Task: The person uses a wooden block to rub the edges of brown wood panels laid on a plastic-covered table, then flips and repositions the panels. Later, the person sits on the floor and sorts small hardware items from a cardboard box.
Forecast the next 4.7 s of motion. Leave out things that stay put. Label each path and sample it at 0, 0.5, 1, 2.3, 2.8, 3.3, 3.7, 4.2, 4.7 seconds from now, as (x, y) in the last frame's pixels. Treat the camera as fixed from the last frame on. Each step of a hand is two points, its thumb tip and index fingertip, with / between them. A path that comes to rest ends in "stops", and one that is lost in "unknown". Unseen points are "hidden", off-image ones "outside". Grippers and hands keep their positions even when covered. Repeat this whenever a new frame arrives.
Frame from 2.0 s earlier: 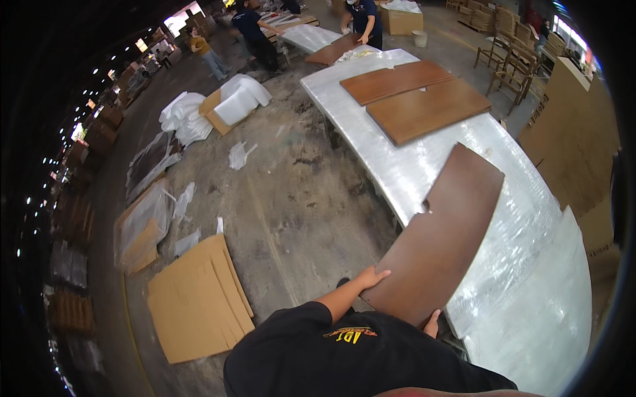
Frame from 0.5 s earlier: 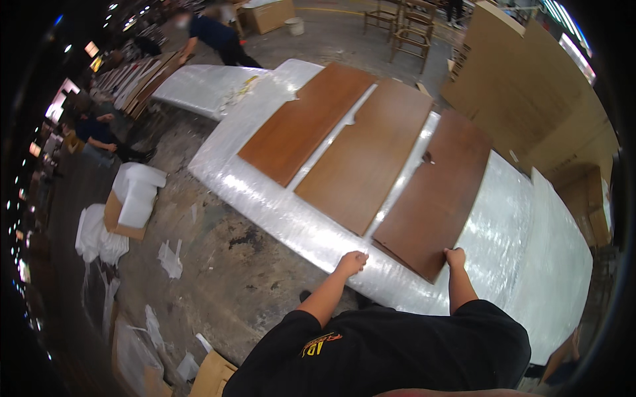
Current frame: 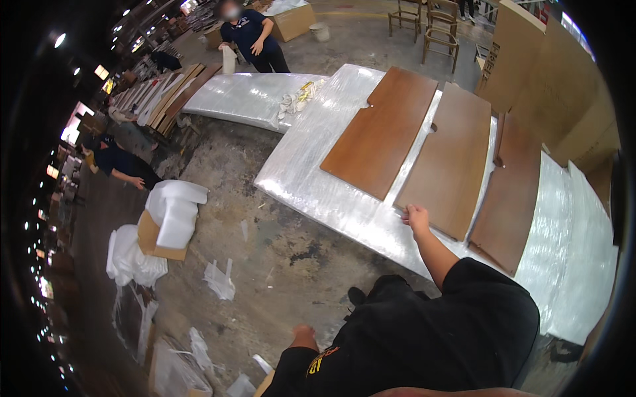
reddish brown notched wood panel: (383, 129) (383, 128) (372, 125) (324, 117) (298, 107) (252, 103) (259, 100) (261, 95) (261, 95)
left hand: (307, 318)/(311, 319) (320, 175)/(314, 173) (319, 153)/(314, 164) (275, 133)/(275, 143) (253, 137)/(255, 147) (217, 126)/(220, 131) (228, 143)/(231, 148) (216, 167)/(217, 172) (258, 197)/(255, 199)
right hand: (409, 207)/(407, 206) (381, 193)/(389, 200) (372, 182)/(371, 192) (322, 164)/(321, 170) (300, 155)/(300, 160) (252, 136)/(251, 142) (253, 130)/(255, 139) (249, 153)/(251, 164) (280, 276)/(276, 277)

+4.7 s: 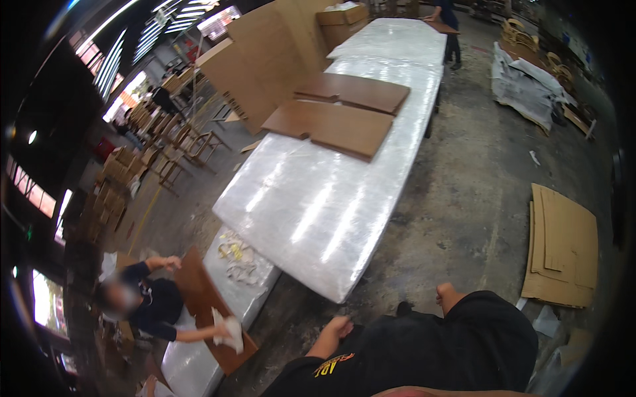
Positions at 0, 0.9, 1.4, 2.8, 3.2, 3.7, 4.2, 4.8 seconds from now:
light brown notched wood panel: (330, 126) (330, 126) (332, 128) (295, 188) (283, 206) (270, 219) stops
left hand: (349, 319)/(351, 325) (369, 162)/(373, 169) (366, 162)/(370, 176) (316, 239)/(322, 250) (310, 259)/(315, 268) (295, 276)/(294, 288) (284, 270)/(288, 284) (280, 271)/(283, 284)
right hand: (437, 285)/(437, 293) (414, 133)/(416, 137) (384, 120)/(388, 129) (356, 187)/(363, 201) (341, 201)/(350, 214) (320, 215)/(332, 225) (319, 226)/(339, 227) (335, 232)/(350, 235)

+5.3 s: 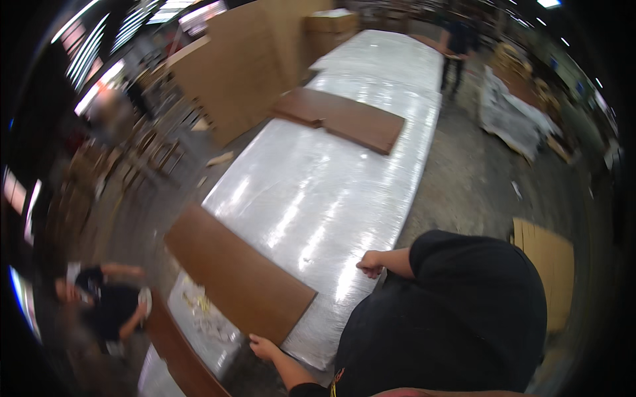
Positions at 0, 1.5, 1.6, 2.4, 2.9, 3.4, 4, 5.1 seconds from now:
left hand: (250, 335)/(256, 340) (259, 355)/(266, 348) (261, 355)/(267, 349) (285, 351)/(300, 355) (287, 351)/(300, 355) (294, 357)/(307, 360) (287, 359)/(302, 361) (385, 243)/(363, 257)
right hand: (357, 266)/(366, 273) (367, 258)/(377, 260) (367, 258)/(377, 260) (358, 245)/(372, 211) unknown

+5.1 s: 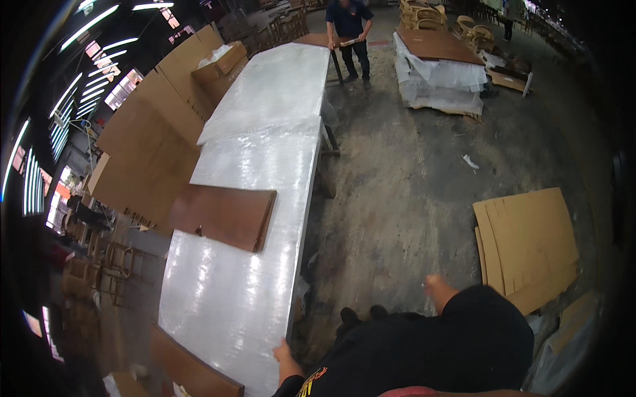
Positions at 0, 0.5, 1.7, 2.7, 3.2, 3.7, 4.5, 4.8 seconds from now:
left hand: (286, 337)/(273, 350) (294, 303)/(285, 311) (345, 141)/(345, 146) (368, 116)/(371, 118) (364, 98)/(366, 101) (378, 135)/(381, 138) (363, 127)/(366, 129) (359, 104)/(360, 105)
right hand: (427, 276)/(426, 279) (413, 238)/(416, 243) (404, 103)/(406, 108) (397, 71)/(393, 71) (411, 71)/(406, 69) (381, 83)/(385, 87) (393, 74)/(395, 77) (398, 74)/(400, 78)

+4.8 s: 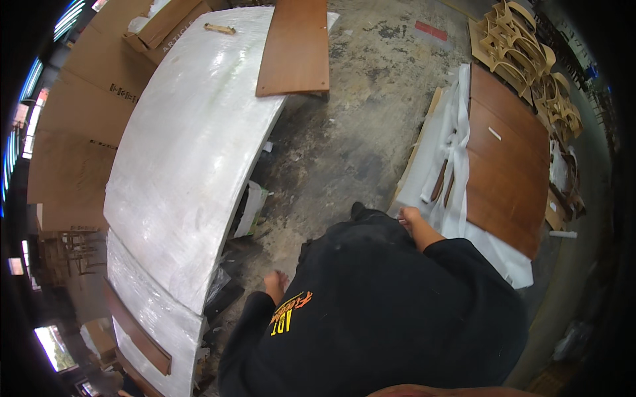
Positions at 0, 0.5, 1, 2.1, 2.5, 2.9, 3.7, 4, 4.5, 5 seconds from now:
brown wood panel with drilled holes: (296, 47) (295, 45) (289, 37) (274, 6) (278, 0) (270, 27) outside outside outside (237, 26)
left hand: (279, 267)/(282, 268) (305, 96)/(314, 104) (263, 95)/(274, 103) (238, 116)/(243, 117) (209, 130)/(223, 133) (207, 112)/(219, 132) (174, 111)/(180, 133) (153, 132)/(172, 154) (158, 148)/(175, 169) (207, 112)/(209, 121)
right hand: (400, 207)/(398, 212) (409, 136)/(408, 142) (378, 39)/(377, 45) outside outside outside outside outside outside outside

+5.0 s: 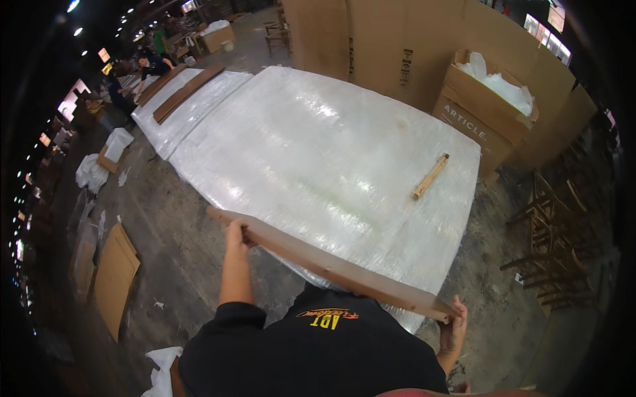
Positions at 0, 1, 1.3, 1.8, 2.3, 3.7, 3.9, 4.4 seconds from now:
brown wood panel with drilled holes: (328, 266) (383, 253) (384, 257) (387, 272) (379, 292) stops
left hand: (245, 223)/(245, 223) (248, 272)/(253, 275) (208, 270)/(214, 272) (219, 294)/(224, 300) (212, 236)/(217, 233) (144, 250)/(152, 253) (148, 232)/(157, 230) (151, 248)/(159, 251)
right hand: (456, 317)/(457, 307) (352, 283)/(366, 275) (284, 277)/(302, 268) (276, 260)/(295, 255) (253, 237)/(262, 232) (128, 264)/(134, 260) (167, 284)/(177, 285) (150, 265)/(155, 260)

